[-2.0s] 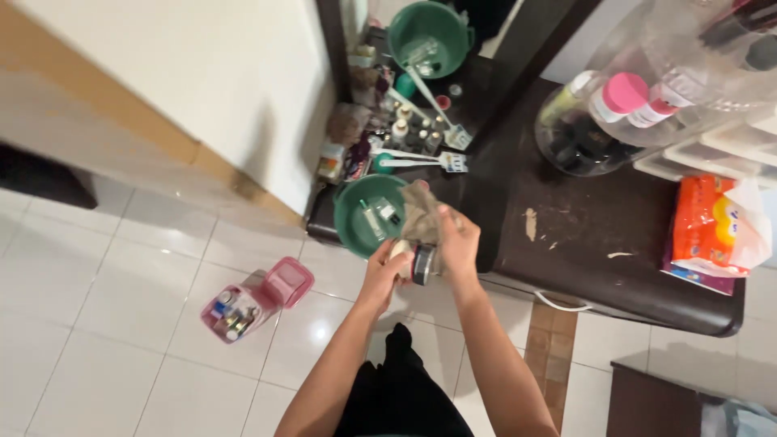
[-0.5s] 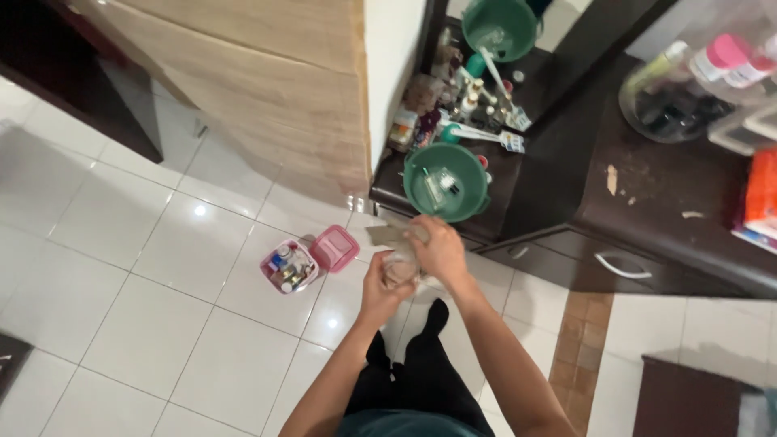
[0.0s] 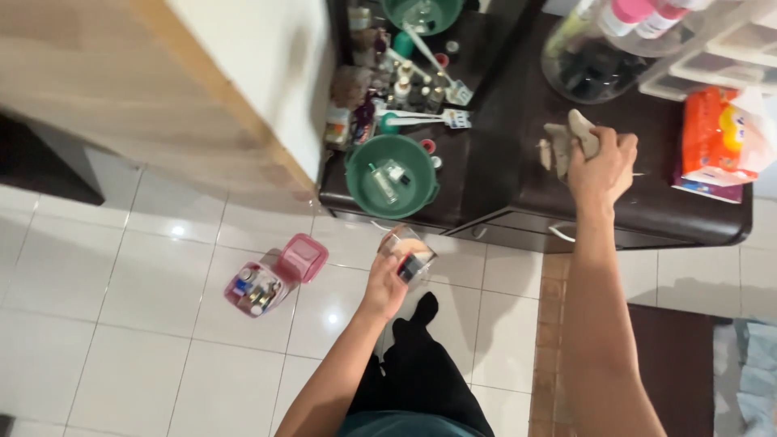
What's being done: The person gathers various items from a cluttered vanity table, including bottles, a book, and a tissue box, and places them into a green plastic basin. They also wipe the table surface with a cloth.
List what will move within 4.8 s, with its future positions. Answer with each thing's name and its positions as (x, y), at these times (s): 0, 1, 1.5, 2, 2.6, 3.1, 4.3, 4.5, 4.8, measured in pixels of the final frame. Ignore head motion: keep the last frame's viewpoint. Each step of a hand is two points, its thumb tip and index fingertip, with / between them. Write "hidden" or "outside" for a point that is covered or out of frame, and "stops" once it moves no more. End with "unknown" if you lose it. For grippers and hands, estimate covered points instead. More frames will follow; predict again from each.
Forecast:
beige cloth: (568, 141) (585, 183) stops
small jar with beige top: (408, 255) (512, 258) (524, 284) (627, 270) (652, 273) (643, 264) stops
dark wooden drawer: (568, 231) (567, 254) (628, 262) (628, 262) (628, 262) (594, 265) hidden hidden hidden
white plastic paddles with picture labels: (419, 118) (419, 118) (419, 118) (419, 118) (419, 118) (419, 118) (410, 133) (413, 119) (410, 131)
left hand: (398, 261)/(398, 231) (505, 239)/(516, 255) (519, 261)/(520, 276) (530, 253)/(526, 259) (491, 257)/(483, 259) (460, 247)/(459, 271) (375, 166)/(384, 170) (376, 167)/(385, 171) (396, 146)/(415, 159)
right hand: (575, 145)/(592, 133) (554, 267)/(571, 247) (566, 287)/(572, 271) (611, 273)/(639, 261) (631, 272)/(661, 266) (570, 286)/(568, 277) (424, 132)/(423, 129) (432, 124)/(431, 121) (406, 132)/(405, 128)

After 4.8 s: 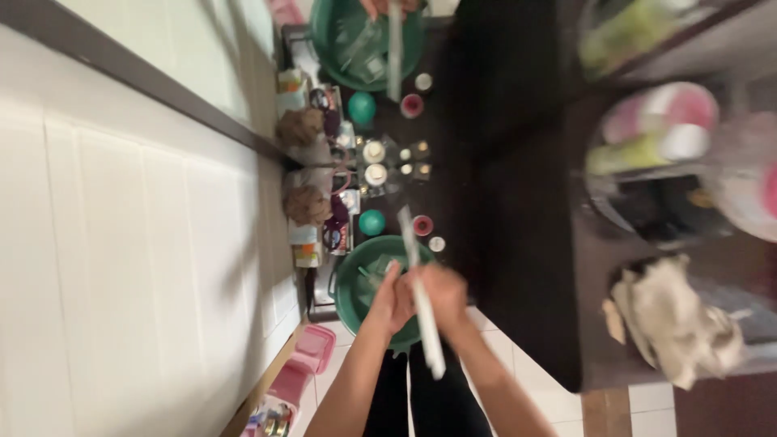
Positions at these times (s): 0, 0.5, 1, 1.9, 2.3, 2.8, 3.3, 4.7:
dark wooden drawer: hidden hidden (602, 301) (656, 387) (659, 388) (595, 327) hidden hidden
white plastic paddles with picture labels: (421, 297) (396, 362) (618, 416) (682, 351) (730, 364) hidden hidden hidden
perfume bottle with black label: (422, 171) (422, 171) (422, 171) (422, 171) (422, 171) (422, 171) (422, 171) (353, 224)
left hand: (395, 265)/(424, 271) (396, 323)/(402, 330) outside (607, 316)/(601, 306) outside/(600, 408) (522, 359)/(462, 336) (388, 290)/(362, 256) (345, 265)/(344, 259)
right hand: (413, 282)/(410, 280) (566, 348)/(558, 340) (605, 316)/(601, 315) (699, 370)/(700, 349) outside (559, 343)/(561, 325) (438, 290)/(438, 287) (359, 246)/(352, 223)

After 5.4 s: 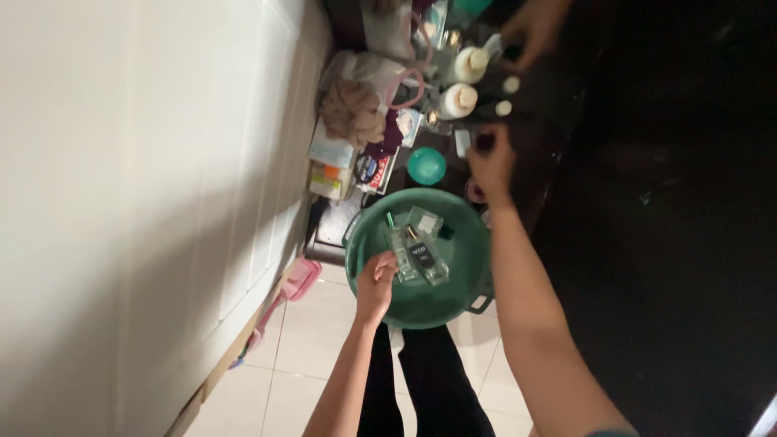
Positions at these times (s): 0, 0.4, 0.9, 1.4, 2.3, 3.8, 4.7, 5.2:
square perfume bottle with white label: (471, 142) (463, 221) (447, 247) stops
small clear perfume bottle with gold cap: (435, 121) (435, 121) (435, 121) (433, 122) (423, 265) (410, 265) stops
white lotion bottle with gold cap: (458, 101) (458, 101) (458, 101) (458, 101) (458, 101) (386, 259) (400, 263) (407, 266)
small glass bottle with black cap: hidden hidden hidden hidden (521, 153) (509, 143) (428, 250) hidden
left hand: (393, 265)/(392, 254) (395, 255)/(395, 243) (392, 262)/(393, 250) (390, 255)/(392, 244) (424, 275)/(418, 253) (369, 250)/(400, 253) (395, 255)/(396, 247) (407, 257)/(403, 250)
right hand: (470, 149)/(485, 129) (474, 232)/(480, 204) (440, 204)/(446, 202) (428, 131)/(434, 118) (450, 249)/(448, 244) (496, 148)/(520, 121) (427, 243)/(427, 231) (415, 257)/(410, 232)

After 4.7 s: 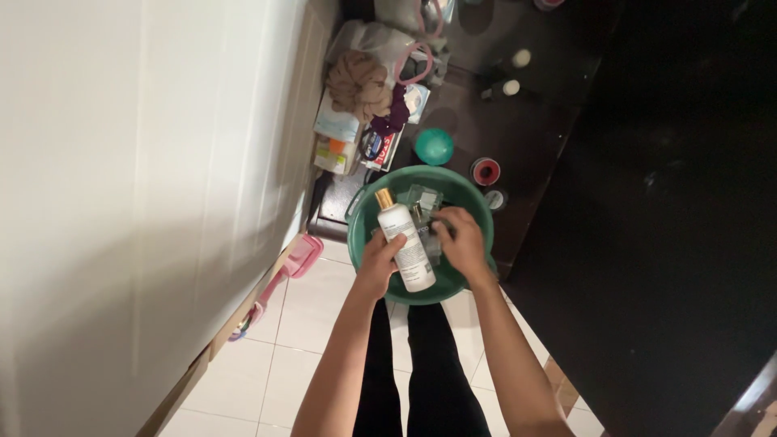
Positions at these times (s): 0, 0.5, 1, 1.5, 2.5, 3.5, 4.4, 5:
white lotion bottle with gold cap: (406, 244) (413, 250) (410, 256) (411, 259) (406, 242) (394, 242) (420, 250) (420, 250)
small glass bottle with black cap: (437, 233) hidden hidden hidden hidden (441, 287) stops
teal bottle with rounded cap: (433, 146) (433, 146) (433, 146) (433, 146) (433, 146) (503, 187) (580, 200) (580, 200)
brown scrunchie bundled with hair ties and plastic bag: (359, 85) (359, 85) (359, 85) (359, 85) (359, 85) (359, 85) (359, 85) (431, 98)
left hand: (401, 236)/(403, 227) (414, 238)/(410, 230) (415, 244)/(408, 232) (406, 236)/(409, 235) (391, 227)/(403, 216) (377, 240)/(373, 224) (371, 287)/(329, 262) (413, 150)/(396, 100)
right hand: (435, 225)/(436, 212) (422, 240)/(418, 213) (422, 242)/(417, 213) (423, 245)/(419, 216) (412, 254)/(414, 217) (512, 199)/(546, 179) (439, 154)/(458, 134) (420, 106)/(450, 82)

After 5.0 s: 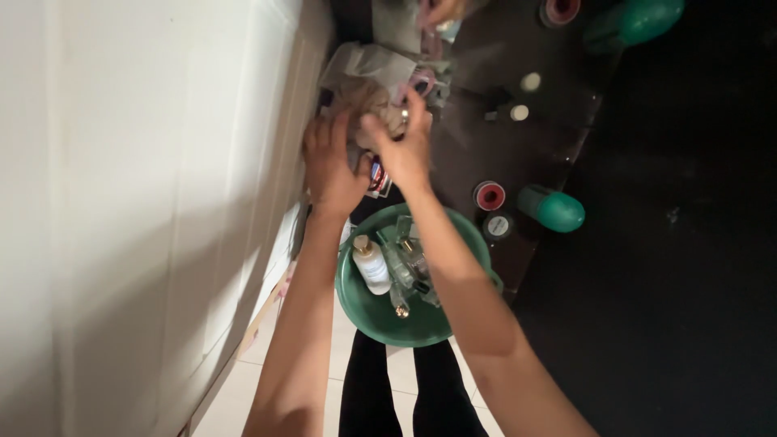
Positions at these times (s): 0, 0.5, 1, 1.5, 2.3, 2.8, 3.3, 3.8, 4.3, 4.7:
green plastic basin: (413, 274) (413, 274) (413, 274) (413, 274) (413, 274) (413, 274) (413, 274) (413, 274) (413, 274) (372, 358)
brown scrunchie bundled with hair ties and plastic bag: (370, 109) (448, 144) (448, 134) (407, 287) stops
white and pale blue box: (284, 167) (284, 167) (284, 167) (365, 148) (526, 285) (471, 324) stops
cream phone case: (280, 207) (280, 207) (280, 207) (350, 187) (426, 342) (368, 377) outside outside (276, 327) (283, 318)
small green-white box with orange counter and hair tie: (281, 201) (281, 201) (281, 201) (350, 186) (413, 385) outside outside outside outside outside
left hand: (369, 160)/(346, 108) (347, 198)/(317, 164) (331, 205)/(301, 190) (352, 185)/(337, 175) (391, 328)/(382, 313) (372, 356)/(358, 351) (380, 433)/(331, 412) (274, 408)/(268, 376) (292, 319)/(271, 303) (300, 321)/(301, 299)
right hand: (374, 113)/(403, 87) (463, 134)/(460, 113) (446, 126)/(465, 103) (366, 154)/(382, 119) (493, 253)/(531, 213) (425, 316)/(420, 281) (392, 363)/(338, 331) (376, 319)/(335, 301) (432, 296)/(402, 284) (419, 306)/(389, 292)

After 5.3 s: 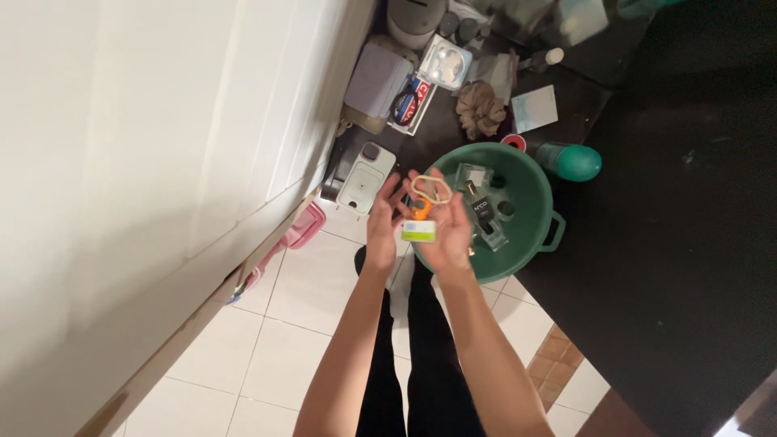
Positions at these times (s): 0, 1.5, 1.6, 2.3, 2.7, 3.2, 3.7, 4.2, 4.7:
small green-white box with orange counter and hair tie: (420, 218) (395, 168) (393, 169) (395, 181) (307, 343) (333, 296) (348, 268) (348, 268) hidden
stack of lilac case and small card boxes: (388, 87) (427, 91) (425, 94) (415, 112) (320, 289) (340, 254) (336, 247) (341, 265) (341, 265)
thin pale pink stick: hidden hidden hidden hidden hidden hidden hidden (369, 207) (286, 280)
left hand: (381, 201)/(392, 180) (400, 109)/(381, 114) (397, 115)/(390, 124) (390, 132)/(390, 135) (301, 318)/(298, 302) (320, 262)/(323, 261) (328, 268)/(318, 268) (345, 148)/(341, 133) (266, 325)/(263, 321)
right hand: (462, 192)/(432, 170) (443, 116)/(451, 100) (444, 123)/(444, 105) (446, 136)/(448, 104) (353, 296)/(354, 261) (358, 265)/(367, 255) (360, 260)/(371, 240) (372, 206)/(370, 193) (284, 294)/(282, 281)

